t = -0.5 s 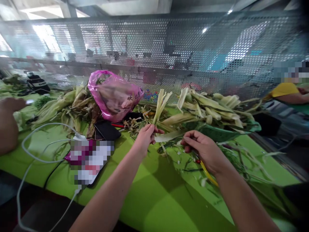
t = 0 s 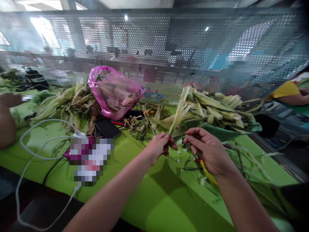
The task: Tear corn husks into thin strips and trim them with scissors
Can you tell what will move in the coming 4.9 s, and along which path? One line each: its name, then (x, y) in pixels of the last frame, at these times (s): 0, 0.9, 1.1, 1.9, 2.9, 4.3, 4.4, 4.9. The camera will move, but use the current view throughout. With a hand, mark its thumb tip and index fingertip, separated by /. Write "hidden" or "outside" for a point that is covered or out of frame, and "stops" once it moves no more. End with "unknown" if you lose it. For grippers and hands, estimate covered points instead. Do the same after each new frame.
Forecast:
pale corn husk strip bundle: (177, 118) (175, 117) (175, 117) (180, 122) (192, 163) (186, 124) (185, 127) (189, 141)
thin green tie: (181, 138) (167, 141) (171, 141) (171, 139) (182, 144) (173, 139) hidden hidden
left hand: (171, 134)/(172, 141) (169, 132)/(169, 139) (168, 132)/(169, 138) (173, 135)/(170, 142) (171, 152)/(174, 158) (173, 136)/(172, 139) (169, 136)/(168, 139) (165, 143)/(166, 145)
right hand: (187, 136)/(188, 133) (169, 142)/(170, 142) (173, 140)/(175, 142) (174, 138)/(173, 138) (188, 142)/(187, 144) (177, 140)/(175, 143) (175, 142)/(172, 144) (176, 146)/(173, 151)

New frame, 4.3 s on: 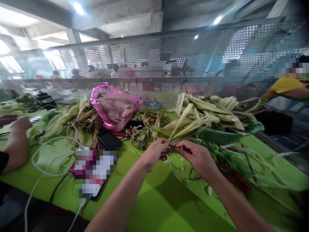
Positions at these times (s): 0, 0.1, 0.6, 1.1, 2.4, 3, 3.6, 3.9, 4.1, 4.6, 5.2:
pale corn husk strip bundle: (182, 131) (182, 133) (188, 147) (186, 146) (184, 144) (188, 137) (171, 148) (193, 146) (184, 133) (187, 135) (187, 132)
left hand: (171, 144)/(171, 147) (168, 144)/(167, 147) (166, 152)/(167, 153) (166, 151)/(166, 154) (166, 146)/(166, 151) (176, 148)/(175, 152) (168, 154)/(171, 156) (176, 151)/(176, 157) (171, 145)/(170, 149) (175, 147)/(178, 154) (174, 156)/(179, 152)
right hand: (175, 148)/(174, 150) (174, 150)/(171, 151) (176, 154)/(174, 159) (180, 155)/(181, 161) (173, 154)/(171, 159) (178, 147)/(175, 149) (175, 152)/(174, 156) (178, 149)/(177, 152) (172, 146)/(172, 148) (177, 142)/(175, 143) (177, 146)/(180, 151)

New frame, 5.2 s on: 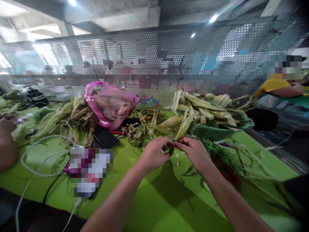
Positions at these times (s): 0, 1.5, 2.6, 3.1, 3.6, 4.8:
pale corn husk strip bundle: (182, 129) (171, 139) (169, 138) (168, 138) stops
left hand: (170, 153)/(175, 148) (168, 149)/(165, 146) (172, 148)/(166, 146) (167, 150)/(164, 146) (164, 150)/(165, 146) (163, 147)/(168, 148)
right hand: (173, 143)/(176, 147) (171, 147)/(173, 151) (171, 146)/(170, 148) (170, 148)/(170, 151) (169, 149)/(168, 150) (167, 146)/(164, 147)

